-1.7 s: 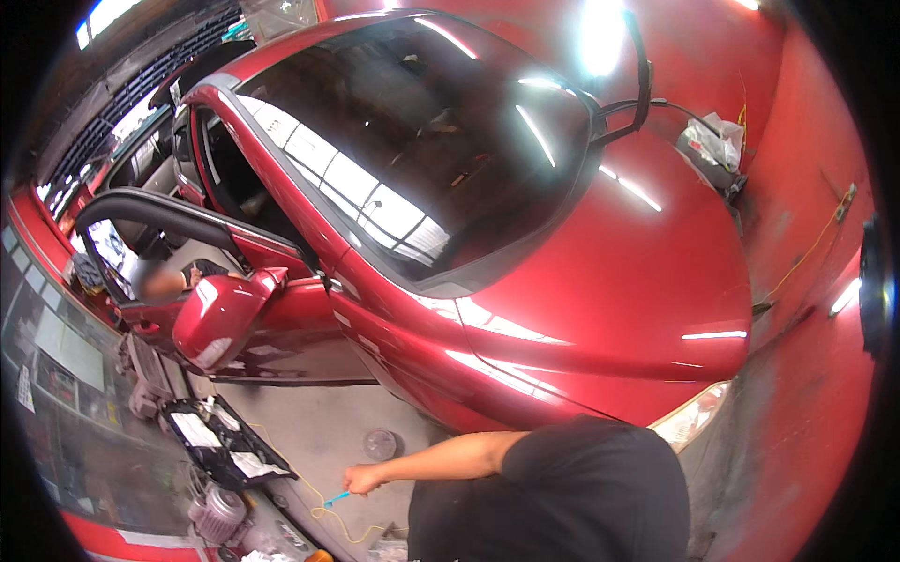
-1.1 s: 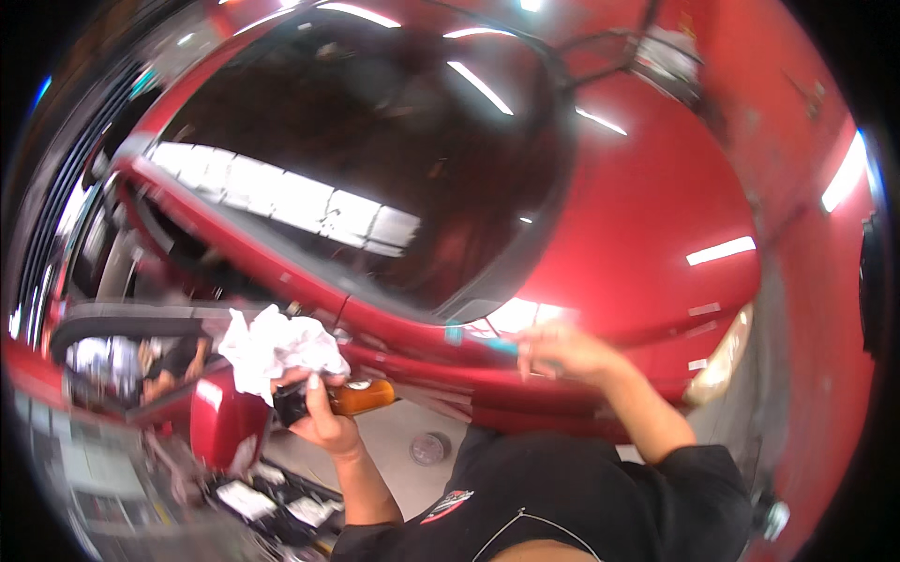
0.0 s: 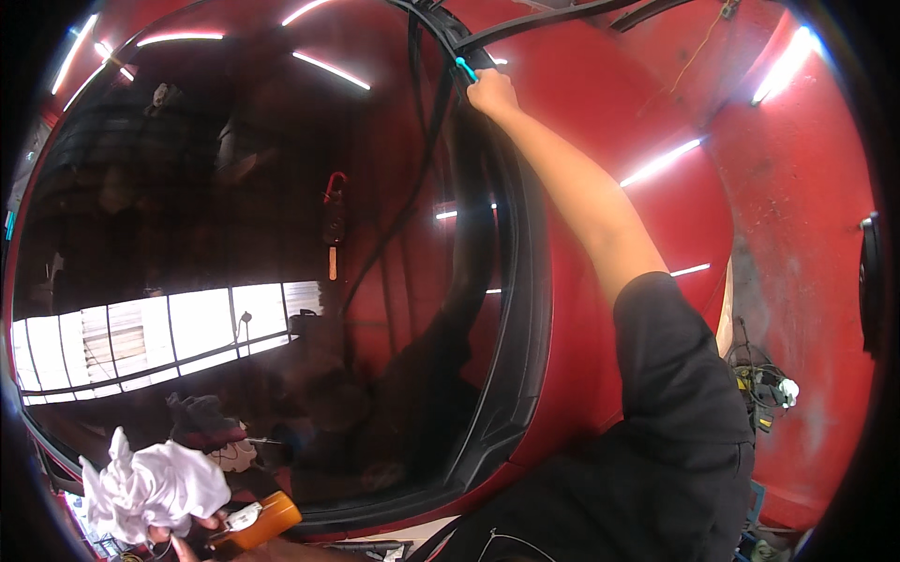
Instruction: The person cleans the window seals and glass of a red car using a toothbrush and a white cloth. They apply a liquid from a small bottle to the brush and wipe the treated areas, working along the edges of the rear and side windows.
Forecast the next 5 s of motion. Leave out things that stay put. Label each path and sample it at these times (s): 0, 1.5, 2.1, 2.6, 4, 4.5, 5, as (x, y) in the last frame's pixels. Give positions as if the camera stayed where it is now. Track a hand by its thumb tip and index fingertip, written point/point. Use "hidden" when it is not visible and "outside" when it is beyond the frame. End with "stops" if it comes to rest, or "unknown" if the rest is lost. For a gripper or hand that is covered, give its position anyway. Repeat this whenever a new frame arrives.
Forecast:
turquoise toothbrush: (468, 72) (472, 63) (462, 57) (478, 76) (484, 95) (493, 112) (486, 104)
white cloth: (152, 488) (146, 491) (147, 488) (154, 489) (152, 481) (156, 472) (156, 467)
small spray bottle of orange liquid: (250, 525) (244, 512) (238, 512) (244, 512) (239, 516) (243, 506) (240, 499)
left hand: (190, 516)/(173, 532) (186, 558)/(162, 552) (172, 535)/(162, 533) (181, 531)/(175, 533) (192, 515)/(163, 523) (195, 501)/(167, 516) (205, 499)/(177, 503)
right hand: (476, 86)/(476, 78) (482, 79)/(486, 73) (471, 68)/(475, 62) (489, 92)/(494, 84) (498, 114)/(500, 104) (506, 131)/(509, 130) (495, 123)/(500, 115)

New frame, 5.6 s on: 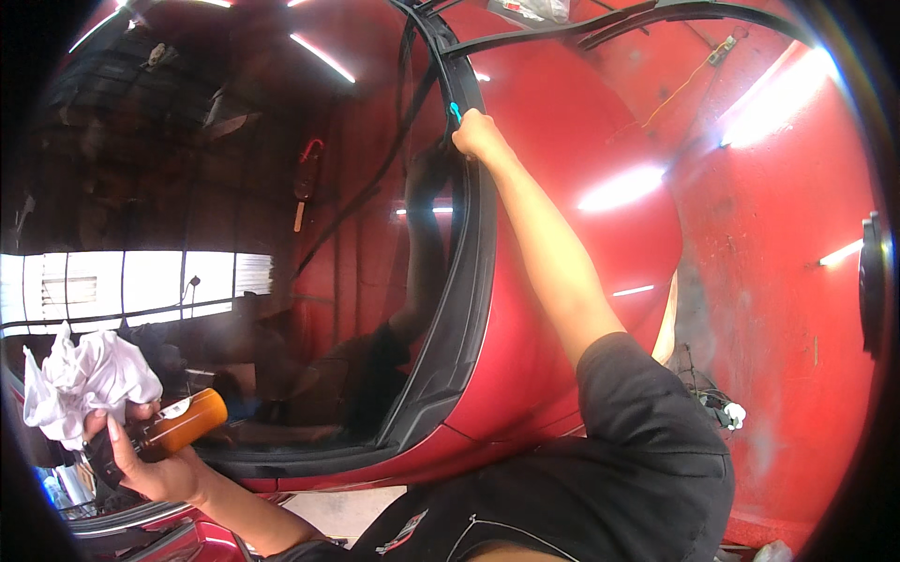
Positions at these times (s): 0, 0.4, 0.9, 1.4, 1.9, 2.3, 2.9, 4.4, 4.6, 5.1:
turquoise toothbrush: (457, 115) (458, 130) (461, 160) (465, 189) (463, 190) (451, 184) (470, 229) (466, 237) (447, 273) (480, 272)
white cloth: (89, 377) (84, 372) (88, 363) (87, 361) (87, 361) (88, 361) (91, 363) (81, 384) (78, 393) (85, 372)
small spray bottle of orange liquid: (169, 429) (168, 422) (173, 413) (176, 411) (176, 409) (183, 414) (173, 409) (175, 424) stops
left hand: (112, 438)/(100, 410) (114, 417)/(104, 396) (120, 387)/(115, 369) (124, 379)/(119, 365) (127, 374)/(122, 360) (133, 372)/(128, 368) (146, 378)/(140, 375) (122, 398)/(115, 383) (120, 405)/(113, 390) (131, 396)/(124, 384)
right hand: (463, 136)/(466, 138) (463, 146)/(469, 150) (464, 185)/(467, 185) (465, 213)/(472, 215) (465, 220)/(470, 222) (450, 207)/(457, 214) (483, 250)/(486, 240) (461, 276)/(463, 275) (448, 313)/(453, 303) (488, 314)/(497, 280)

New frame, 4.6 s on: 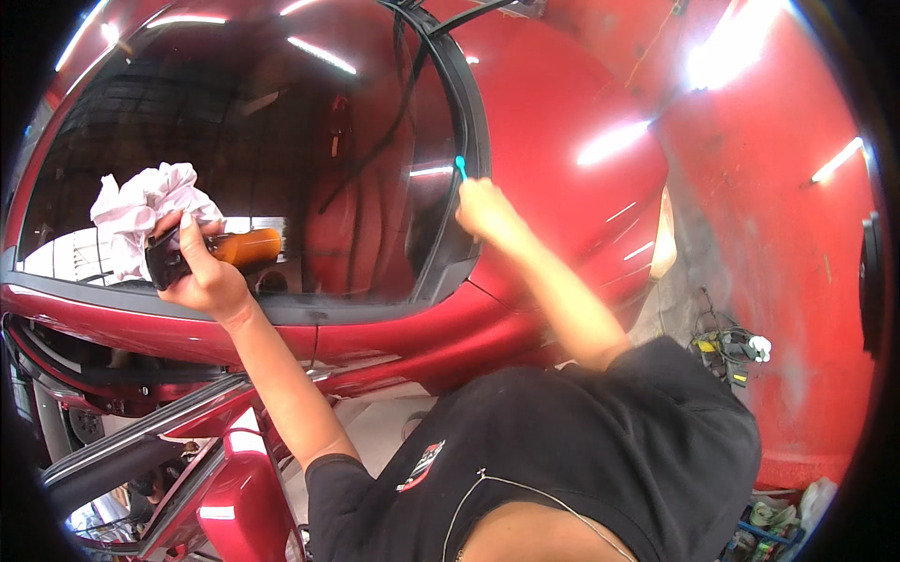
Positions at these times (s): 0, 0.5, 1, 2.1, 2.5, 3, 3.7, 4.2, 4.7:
turquoise toothbrush: (463, 171) (488, 165) (358, 147) (276, 128) (156, 117) (151, 133) (150, 130) (158, 118) (171, 115)
white cloth: (148, 205) (161, 190) (286, 113) (464, 126) (433, 151) (447, 145) (455, 128) (446, 152) (458, 118)
small spray bottle of orange liquid: (228, 250) (233, 240) (348, 237) (299, 196) (196, 172) (190, 179) (188, 175) (187, 166) (200, 160)
left hand: (186, 218)/(182, 209) (200, 208)/(195, 204) (318, 167)/(330, 161) (286, 96)/(289, 95) (141, 87)/(160, 82) (134, 103)/(147, 108) (134, 104)/(149, 102) (152, 94)/(160, 92) (170, 85)/(174, 91)
right hand: (468, 204)/(471, 199) (500, 197)/(504, 172) (403, 216)/(408, 187) (472, 109)/(490, 111) (428, 180)/(443, 147) (435, 173)/(444, 143) (435, 129)/(472, 119) (419, 162)/(463, 146) (430, 122)/(467, 119)

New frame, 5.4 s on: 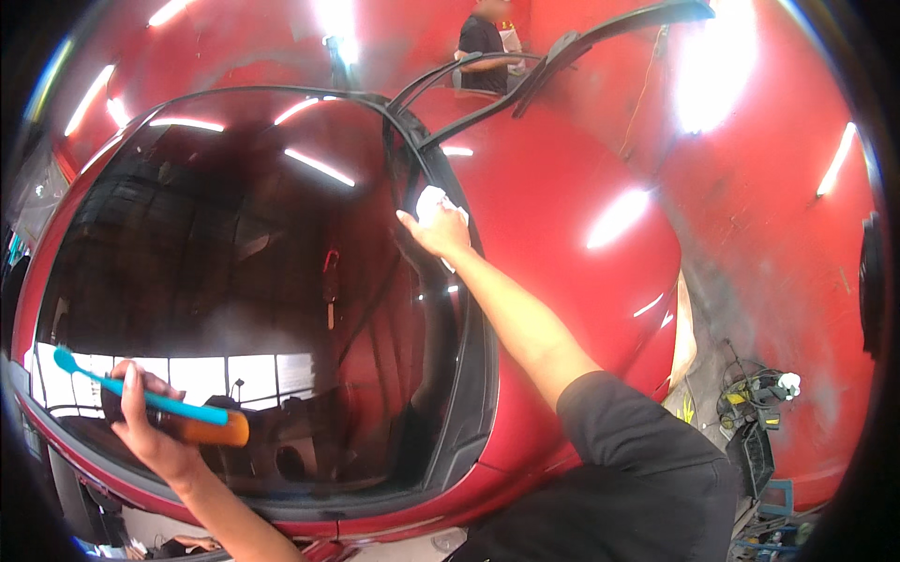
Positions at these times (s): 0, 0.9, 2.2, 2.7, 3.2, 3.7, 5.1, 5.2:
turquoise toothbrush: (143, 395) (142, 389) (124, 341) (107, 382) (101, 375) (101, 392) (103, 394) (97, 387)
white cloth: (433, 205) (418, 151) (421, 142) (393, 142) (410, 172) (398, 136) (394, 125) (391, 126)
small spray bottle of orange liquid: (191, 424) (194, 399) (169, 395) (157, 399) stops
left hand: (128, 374)/(131, 360) (122, 365)/(134, 364) (124, 317)/(135, 327) (94, 358)/(96, 352) (92, 351)/(93, 347) (88, 368)/(94, 365) (82, 363)/(92, 362) (78, 372)/(92, 366)
right hand: (401, 219)/(435, 207) (401, 158)/(421, 151) (421, 137)/(423, 133) (389, 149)/(402, 142) (406, 183)/(422, 174) (384, 141)/(406, 137) (366, 119)/(399, 126) (364, 123)/(398, 126)

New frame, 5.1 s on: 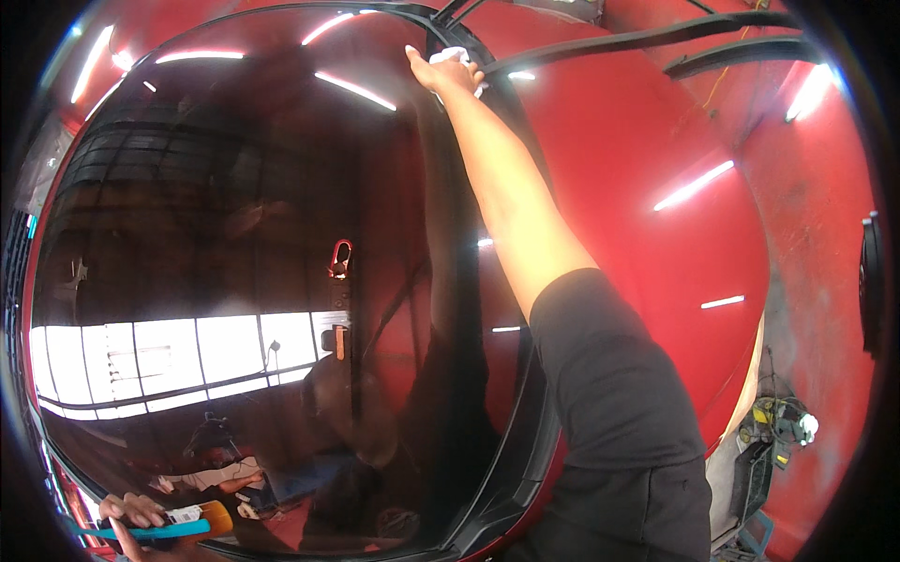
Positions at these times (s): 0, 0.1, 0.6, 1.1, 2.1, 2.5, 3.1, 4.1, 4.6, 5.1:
turquoise toothbrush: (143, 532) (138, 539) (141, 541) outside outside outside outside outside (186, 555) (192, 541)
white cloth: (451, 59) (447, 61) (481, 116) (543, 292) (511, 243) (531, 154) (514, 183) (552, 299) (506, 128) (514, 180)
small spray bottle of orange liquid: (190, 523) (191, 528) (195, 539) outside outside outside outside outside (235, 558) (237, 544)
left hand: (112, 515)/(118, 500) (117, 534)/(123, 518) (124, 525)/(118, 508) outside/(178, 559) outside/(157, 540) outside outside/(174, 551) outside/(144, 545) unknown
right hand: (411, 51)/(458, 59) (409, 56)/(456, 59) (465, 115)/(492, 112) (528, 295)/(552, 268) (511, 230)/(541, 213) (503, 130)/(527, 123) (506, 182)/(532, 179) (545, 298)/(560, 281) (496, 124)/(512, 105) (492, 175)/(500, 156)

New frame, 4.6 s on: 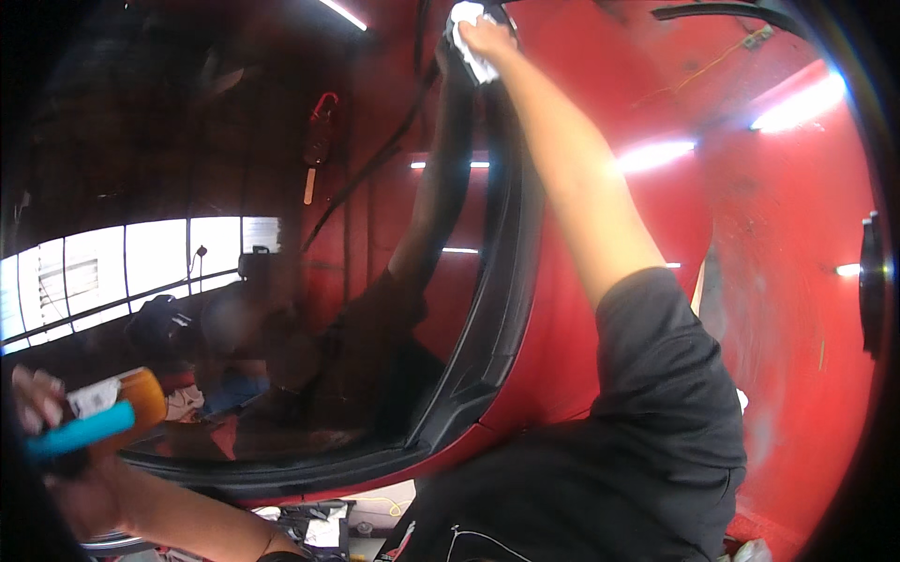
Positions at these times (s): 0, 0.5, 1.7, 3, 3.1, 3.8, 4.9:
turquoise toothbrush: (39, 382) (53, 374) outside (793, 309) (797, 298) (789, 220) (707, 88)
white cloth: (470, 34) (470, 67) hidden (741, 391) (749, 379) (770, 271) (708, 100)
small spray bottle of orange liquid: (95, 402) (104, 389) outside (785, 335) (789, 323) (788, 238) (705, 95)
right hand: (462, 26)/(480, 18) (450, 56)/(461, 47) (673, 460)/(668, 452) (750, 383)/(742, 379) (758, 370)/(751, 366) (773, 264)/(767, 257) (711, 88)/(704, 85)

